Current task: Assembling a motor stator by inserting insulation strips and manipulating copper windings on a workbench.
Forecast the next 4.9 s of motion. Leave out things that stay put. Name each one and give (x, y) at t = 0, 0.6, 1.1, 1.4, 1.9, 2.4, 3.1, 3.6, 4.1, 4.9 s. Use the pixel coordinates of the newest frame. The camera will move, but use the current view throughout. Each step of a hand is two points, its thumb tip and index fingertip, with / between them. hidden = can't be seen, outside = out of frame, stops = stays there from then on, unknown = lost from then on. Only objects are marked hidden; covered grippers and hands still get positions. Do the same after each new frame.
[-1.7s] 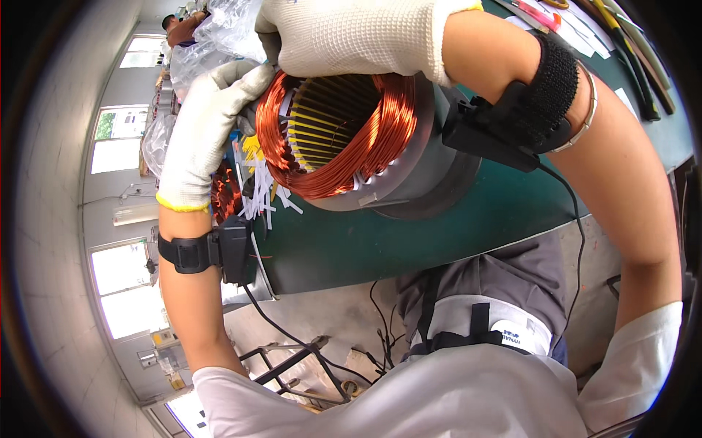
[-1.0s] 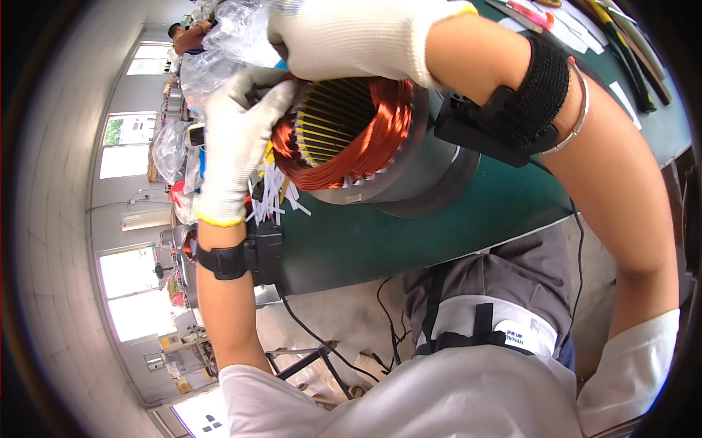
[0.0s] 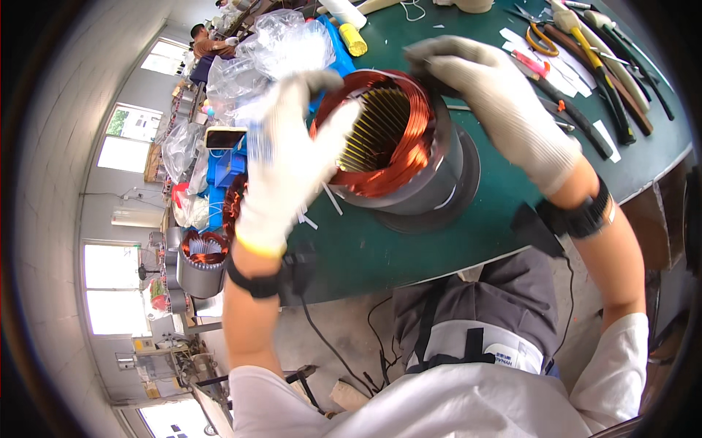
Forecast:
motor stator with copper windings: (386, 140) (407, 143) (386, 150) (391, 138) (378, 119) (396, 166) (379, 129) (365, 130) (367, 132) (371, 129)
long thin metal rod: (510, 114) (510, 114) (510, 114) (510, 114) (510, 114) (510, 114) (496, 108) (484, 54) (468, 52) (464, 60)
white insulation paper piece: (404, 76) (403, 129) (378, 165) (348, 114) (359, 108) (404, 188) (360, 58) (348, 57) stops
left hand: (358, 110)/(337, 88) (417, 190)/(384, 133) (396, 204)/(372, 152) (364, 141)/(332, 106) (393, 155)/(346, 122) (417, 241)/(365, 210) (347, 70)/(326, 110) (315, 58)/(339, 55) (325, 59)/(342, 55) (315, 57)/(331, 54)
right hand: (436, 66)/(412, 61) (490, 140)/(463, 111) (439, 151)/(402, 141) (402, 117)/(366, 96) (396, 131)/(361, 82) (475, 220)/(488, 157) (548, 120)/(538, 111) (615, 149)/(591, 110) (635, 85)/(594, 47) (612, 94)/(577, 68)

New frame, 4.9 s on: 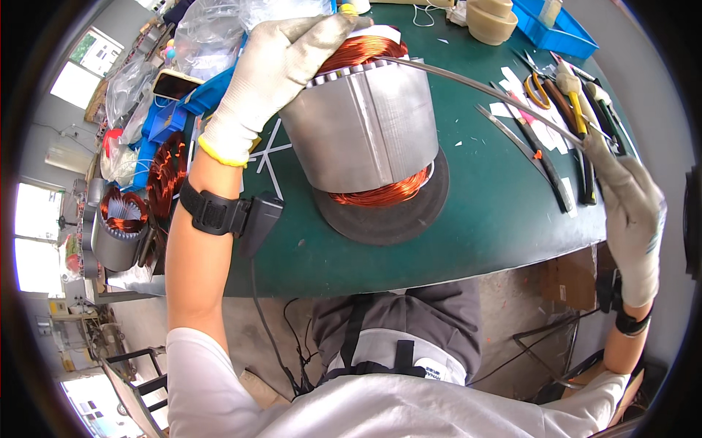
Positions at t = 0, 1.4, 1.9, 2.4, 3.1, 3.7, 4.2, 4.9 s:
motor stator with copper windings: (362, 120) (359, 119) (354, 116) (363, 118) (393, 156) (397, 136) (410, 135) (403, 133)
long thin metal rod: (494, 92) (460, 107) (478, 93) (492, 82) (492, 143) hidden hidden hidden
white insulation paper piece: (375, 32) (366, 27) (358, 23) (371, 27) (460, 187) (444, 100) (430, 56) (327, 57)
left hand: (343, 20)/(350, 26) (338, 19)/(341, 25) (321, 16)/(328, 23) (337, 13)/(343, 20) (464, 229)/(452, 149) (456, 198)/(447, 165) (417, 61)/(394, 48) (326, 32)/(323, 32)
right hand: (604, 172)/(587, 142) (588, 212)/(573, 166) unknown

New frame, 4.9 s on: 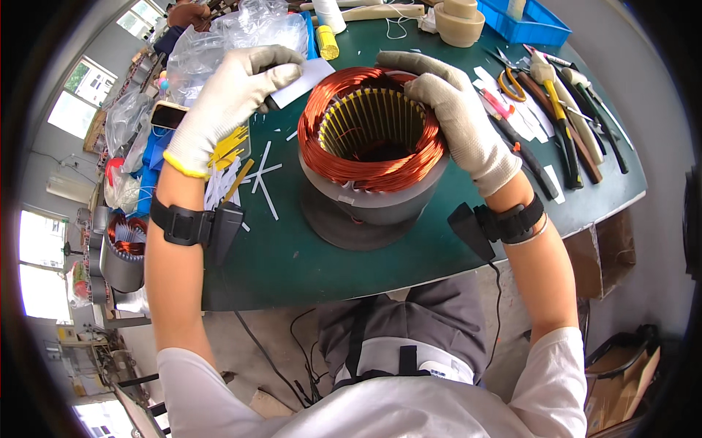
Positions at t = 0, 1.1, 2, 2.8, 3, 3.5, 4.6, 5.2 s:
white insulation paper piece: (301, 82) (322, 91) (357, 67) (369, 68) (369, 68) (370, 72) (381, 70) (389, 75)
left hand: (296, 60)/(295, 58) (329, 79)/(326, 79) (346, 68)/(333, 74) (345, 66)/(335, 73) (346, 65)/(335, 70) (338, 67)/(329, 72) (357, 63)/(349, 66) (357, 69)/(348, 74)
right hand: (414, 82)/(382, 64) (409, 85)/(379, 66) (413, 85)/(382, 69) (415, 82)/(382, 65) (410, 80)/(381, 67) (408, 84)/(380, 69) (423, 72)/(426, 83) (435, 81)/(440, 86)

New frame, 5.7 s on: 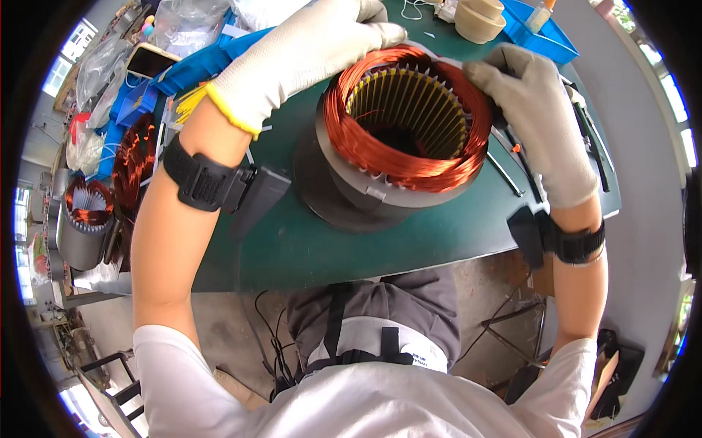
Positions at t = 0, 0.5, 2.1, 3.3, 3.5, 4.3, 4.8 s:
motor stator with copper windings: (400, 131) (399, 123) (395, 135) (415, 149) (409, 128) (370, 119) (318, 81)
white insulation paper piece: (435, 54) (427, 48) (434, 56) (435, 65) (435, 67) (381, 64) (337, 2)
left hand: (391, 40)/(380, 43) (388, 33)/(372, 37) (375, 65)/(396, 44) (426, 88)/(417, 65) (460, 191)/(427, 175) (363, 73)/(320, 80) outside/(275, 17)
right hand: (469, 62)/(473, 73) (467, 57)/(464, 67) (487, 75)/(478, 73) (498, 91)/(484, 88) (496, 139)/(483, 131) (458, 199)/(458, 184) (458, 204)/(459, 188)

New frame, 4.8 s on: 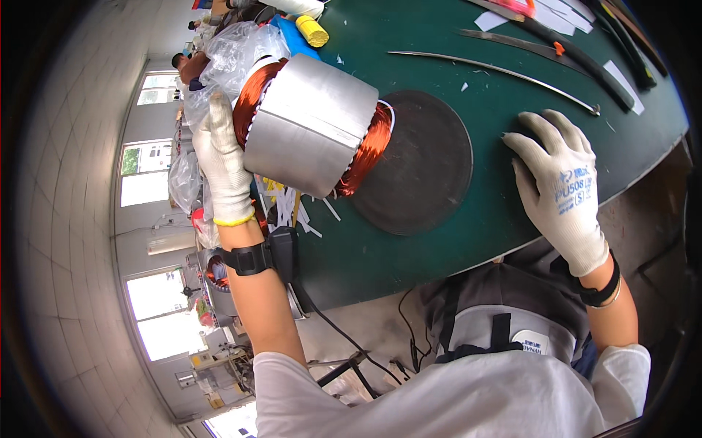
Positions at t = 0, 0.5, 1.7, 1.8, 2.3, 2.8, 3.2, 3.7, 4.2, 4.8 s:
motor stator with copper windings: (310, 126) (323, 137) (362, 154) (363, 159) (368, 156) (380, 149) (373, 160) (327, 167) (310, 170) (328, 173)
white insulation paper piece: (261, 66) (273, 98) hidden hidden hidden hidden hidden hidden hidden hidden
left hand: (214, 98)/(241, 110) (254, 126)/(266, 149) (290, 140)/(278, 123) (290, 142)/(279, 123) (294, 142)/(282, 120) (291, 98)/(321, 79) (286, 106)/(313, 89) (411, 198)/(363, 178) (378, 201)/(340, 186) (367, 203)/(343, 214)
right hand: (527, 159)/(517, 139) (534, 161)/(521, 138) (291, 103)/(286, 101) (289, 102)/(285, 104) (298, 71)/(301, 69) (301, 91)/(309, 60) (306, 93)/(311, 68) outside outside outside

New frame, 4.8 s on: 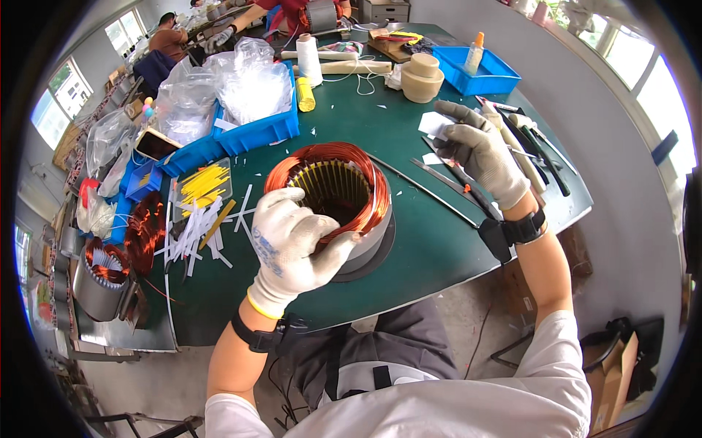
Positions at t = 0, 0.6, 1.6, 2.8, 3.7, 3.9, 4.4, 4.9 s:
white insulation paper piece: (435, 125) (379, 132) (361, 130) (344, 135) (334, 134) (332, 134) (332, 135) hidden
left hand: (349, 234)/(331, 234) (299, 153)/(301, 141) (308, 146)/(327, 137) (302, 147)/(324, 139) (313, 133)/(327, 136) (320, 132)/(325, 135) (313, 131)/(322, 136) (318, 137)/(323, 140)
right hand: (450, 126)/(436, 107) (393, 134)/(385, 121) (376, 126)/(368, 125) (356, 128)/(346, 130) (344, 124)/(346, 128) (341, 125)/(343, 125) (343, 124)/(345, 125) (342, 126)/(336, 122)

